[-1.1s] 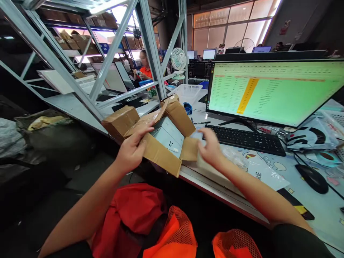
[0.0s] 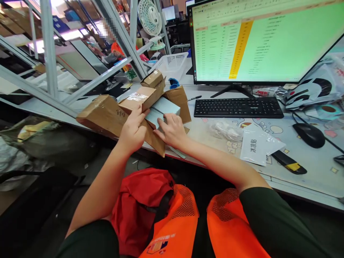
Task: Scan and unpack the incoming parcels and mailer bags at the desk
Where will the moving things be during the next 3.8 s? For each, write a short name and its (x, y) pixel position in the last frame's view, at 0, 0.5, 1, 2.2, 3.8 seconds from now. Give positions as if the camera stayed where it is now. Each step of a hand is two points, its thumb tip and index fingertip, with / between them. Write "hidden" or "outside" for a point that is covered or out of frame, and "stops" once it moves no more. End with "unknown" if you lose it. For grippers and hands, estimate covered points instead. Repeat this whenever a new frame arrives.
open cardboard shipping box: (153, 115) (147, 113) (144, 110) (140, 113) (135, 115)
white and blue beauty box: (156, 118) (153, 110) (158, 116) (201, 121) (209, 123)
pink and blue beauty box: (168, 108) (161, 101) hidden (147, 118) (184, 122)
left hand: (144, 127)/(151, 110) (143, 121)/(148, 105) (141, 118)/(148, 103) (124, 126)/(130, 115) (118, 125)/(122, 112)
right hand: (153, 131)/(157, 122) (151, 122)/(149, 114) (154, 114)/(152, 117) (177, 129)/(173, 128) (173, 143)/(179, 131)

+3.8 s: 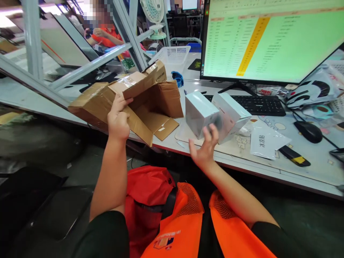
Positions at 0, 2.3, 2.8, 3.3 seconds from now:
pink and blue beauty box: (202, 115) (195, 110) (181, 129) (226, 171)
gray barcode scanner: hidden outside outside (336, 190)
left hand: (128, 114)/(133, 100) (190, 115)/(191, 111) (163, 125)/(151, 118) (197, 144)/(204, 140)
right hand: (188, 137)/(196, 123) (305, 185)/(299, 175) unknown

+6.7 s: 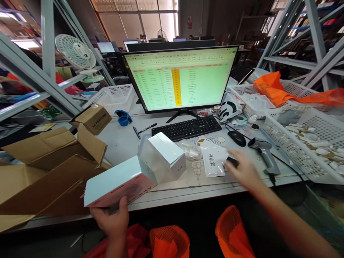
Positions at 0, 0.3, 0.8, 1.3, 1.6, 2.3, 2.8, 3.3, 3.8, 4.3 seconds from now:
white and blue beauty box: (167, 153) (167, 151) (200, 161) (187, 165) (192, 162) (177, 166) (180, 170) (176, 171) stops
left hand: (125, 194)/(96, 195) (128, 215)/(104, 220) (176, 175)/(179, 163) (198, 183)/(204, 190) (178, 176)/(189, 167) (177, 188)/(158, 176) (177, 190)/(161, 179) (178, 187)/(161, 177) (179, 188)/(164, 177) (179, 190)/(167, 181)
right hand: (228, 162)/(228, 151) (168, 172)/(173, 149) (219, 153)/(216, 137) (205, 148)/(200, 135) (204, 144)/(204, 137) (208, 131)/(204, 129) (201, 133)/(202, 129) (204, 134)/(204, 129) (202, 133)/(203, 130) (200, 136)/(201, 131)

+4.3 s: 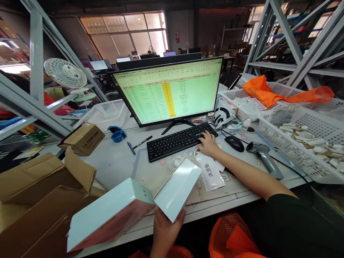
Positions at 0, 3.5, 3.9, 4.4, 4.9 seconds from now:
right hand: (198, 145)/(198, 139) outside outside outside outside

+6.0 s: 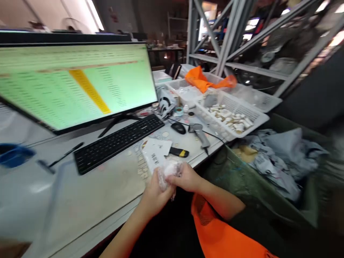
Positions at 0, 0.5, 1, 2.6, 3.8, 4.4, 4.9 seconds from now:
crumpled clear plastic wrap: (169, 172) (259, 88) hidden hidden hidden hidden hidden
bunch of white sachets: (156, 153) (160, 156) (160, 158) (144, 173) (148, 171) stops
left hand: (174, 181)/(167, 168) (158, 154)/(151, 144) (151, 151)/(150, 147) (134, 169)/(141, 162) (136, 167)/(138, 167) stops
right hand: (165, 182)/(164, 168) (248, 90)/(258, 88) (199, 140)/(205, 137) (193, 137)/(199, 135) (141, 136)/(147, 132) (146, 135)/(151, 128) (146, 133)/(149, 128)

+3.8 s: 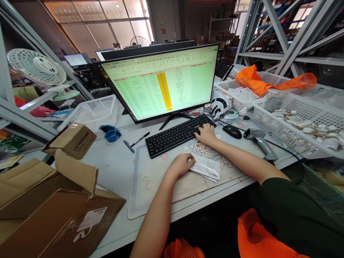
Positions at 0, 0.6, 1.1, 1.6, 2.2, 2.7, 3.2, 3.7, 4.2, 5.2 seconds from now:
bunch of white sachets: (206, 168) (206, 167) (206, 167) (207, 168) (207, 168) (206, 165) (206, 163) (205, 165) (208, 154) hidden
left hand: (194, 161)/(195, 161) (194, 160)/(194, 162) (194, 160)/(194, 161) (203, 172)/(202, 155) (203, 177)/(200, 156) (202, 173)/(196, 162) (201, 169)/(196, 164) (201, 170)/(199, 165) (205, 159)/(196, 155) (200, 156)/(199, 155)
right hand: (195, 133)/(199, 130) (198, 132)/(202, 126) (199, 130)/(202, 126) (191, 130)/(192, 126) (198, 136)/(199, 129) (197, 137)/(197, 131) (197, 139)/(197, 132) (197, 138)/(195, 128) (219, 141)/(216, 139) (257, 109)/(253, 109)

